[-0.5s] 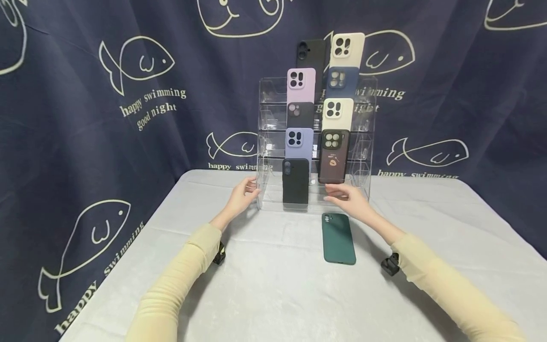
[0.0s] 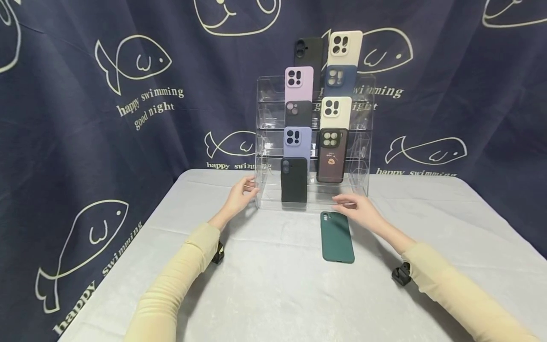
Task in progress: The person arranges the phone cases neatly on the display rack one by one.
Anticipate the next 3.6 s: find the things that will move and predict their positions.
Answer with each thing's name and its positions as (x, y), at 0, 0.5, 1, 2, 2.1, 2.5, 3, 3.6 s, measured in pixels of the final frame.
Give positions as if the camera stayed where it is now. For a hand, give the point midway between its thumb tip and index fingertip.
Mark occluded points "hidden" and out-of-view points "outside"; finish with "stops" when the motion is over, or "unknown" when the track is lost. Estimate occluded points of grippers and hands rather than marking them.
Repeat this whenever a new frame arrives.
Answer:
dark green phone case: (337, 237) (337, 237) (336, 245) (345, 227) (347, 216) (344, 179) (333, 179) (330, 182)
right hand: (340, 203) (341, 219) (346, 220) (360, 203) (363, 193) (365, 158) (352, 159) (352, 163)

